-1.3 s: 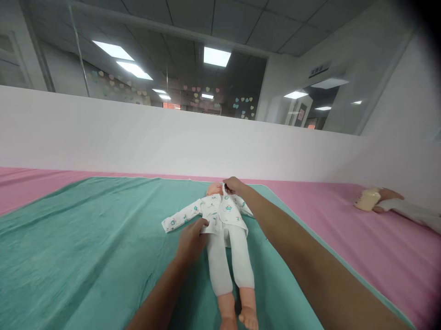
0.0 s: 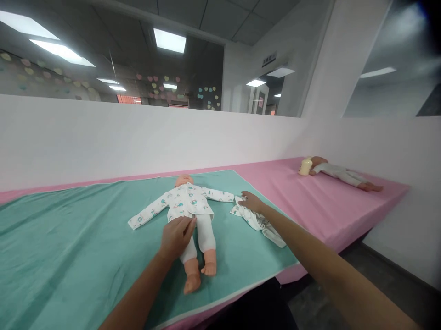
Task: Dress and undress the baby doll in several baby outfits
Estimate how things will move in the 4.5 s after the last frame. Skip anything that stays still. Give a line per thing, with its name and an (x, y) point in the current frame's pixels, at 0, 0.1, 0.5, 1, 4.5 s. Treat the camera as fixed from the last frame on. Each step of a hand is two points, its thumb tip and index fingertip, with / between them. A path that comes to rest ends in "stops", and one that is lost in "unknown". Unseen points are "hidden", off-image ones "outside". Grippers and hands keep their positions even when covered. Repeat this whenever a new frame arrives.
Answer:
white printed baby pants: (256, 220) (258, 220) (283, 212) hidden hidden
left hand: (193, 222)/(189, 231) (192, 231)/(187, 242) (228, 227)/(218, 198) unknown
right hand: (241, 202)/(243, 196) (238, 205)/(240, 202) (247, 180)/(249, 179) unknown

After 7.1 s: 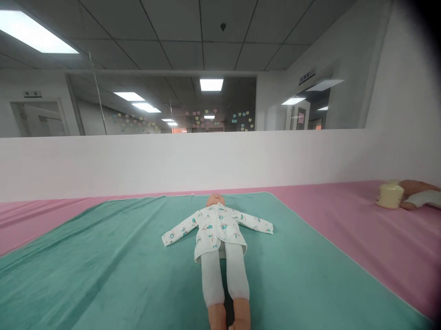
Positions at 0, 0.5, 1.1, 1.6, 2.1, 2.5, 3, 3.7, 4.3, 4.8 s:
white printed baby pants: hidden outside outside outside outside outside (242, 310) (233, 286) (225, 271) (220, 290)

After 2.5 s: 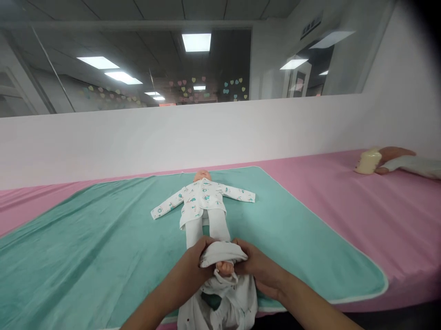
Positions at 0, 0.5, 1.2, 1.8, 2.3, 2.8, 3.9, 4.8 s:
white printed baby pants: (219, 286) (213, 263) (207, 246) (201, 236) (195, 250) (193, 249) (206, 256) (200, 284)
left hand: (218, 262)/(222, 251) (199, 225)/(206, 228) (199, 224)/(195, 199) (183, 214)/(187, 213) (193, 221)/(193, 217) (174, 213)/(172, 211) (190, 248)/(194, 237) (185, 272)/(186, 275)
right hand: (233, 274)/(232, 258) (232, 241)/(234, 235) (217, 202)/(214, 210) (235, 202)/(244, 204) (204, 223)/(209, 223) (207, 223)/(217, 228) (225, 203)/(223, 213) (220, 242)/(230, 241)

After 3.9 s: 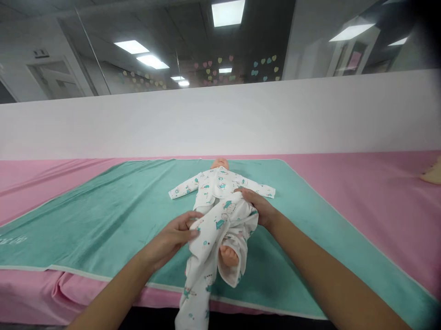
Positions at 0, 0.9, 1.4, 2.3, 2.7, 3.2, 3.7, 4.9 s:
white printed baby pants: (215, 243) (207, 268) (204, 251) (210, 246) (205, 244) (198, 244) (213, 243) (208, 245)
left hand: (200, 232)/(205, 222) (194, 254)/(194, 256) (205, 203)/(203, 205) (199, 200)/(212, 202) (206, 217)/(216, 214) (200, 202)/(214, 208) (201, 207)/(212, 202) (197, 201)/(211, 204)
right hand: (241, 193)/(238, 203) (231, 232)/(242, 233) (204, 230)/(204, 223) (210, 239)/(201, 230) (211, 213)/(204, 213) (210, 248)/(193, 227) (212, 212)/(201, 209) (198, 234)/(194, 223)

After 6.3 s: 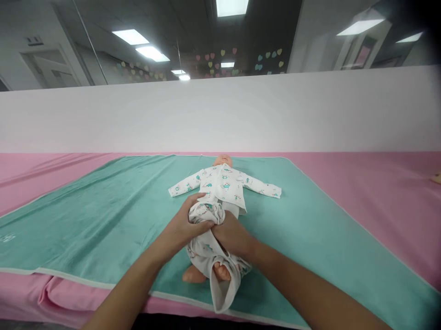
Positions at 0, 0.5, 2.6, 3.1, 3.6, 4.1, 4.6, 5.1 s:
white printed baby pants: (215, 249) (223, 259) (214, 263) (214, 254) (214, 261) (214, 247) (214, 243) (214, 243)
left hand: (214, 219)/(210, 196) (217, 234)/(230, 205) (201, 254)/(193, 246) (177, 211)/(187, 215) (199, 250)/(191, 251) (217, 210)/(216, 215) (198, 192)/(191, 186) (200, 182)/(200, 182)
right hand: (208, 223)/(206, 223) (208, 228)/(212, 232) (208, 254)/(202, 229) (218, 222)/(214, 219) (228, 253)/(219, 246) (228, 220)/(221, 218) (239, 191)/(239, 188) (249, 192)/(254, 186)

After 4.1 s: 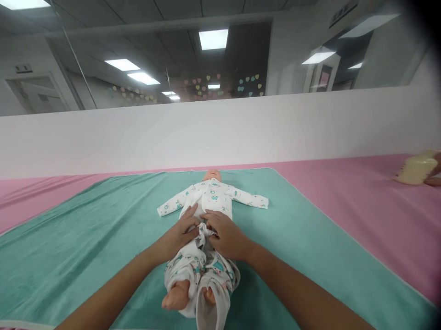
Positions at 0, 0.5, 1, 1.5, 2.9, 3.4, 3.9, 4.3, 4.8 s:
left hand: (203, 228)/(203, 233) (187, 210)/(180, 204) (189, 199)/(189, 199) (172, 194)/(173, 200) (174, 207)/(180, 202) (196, 225)/(199, 208) (185, 220)/(189, 222) (180, 244)/(178, 247) (173, 261)/(188, 259)
right hand: (216, 237)/(209, 235) (226, 205)/(227, 203) (238, 205)/(243, 199) (241, 193)/(246, 203) (254, 207)/(251, 201) (227, 217)/(224, 202) (230, 219)/(231, 222) (223, 253)/(231, 255) (223, 238)/(235, 238)

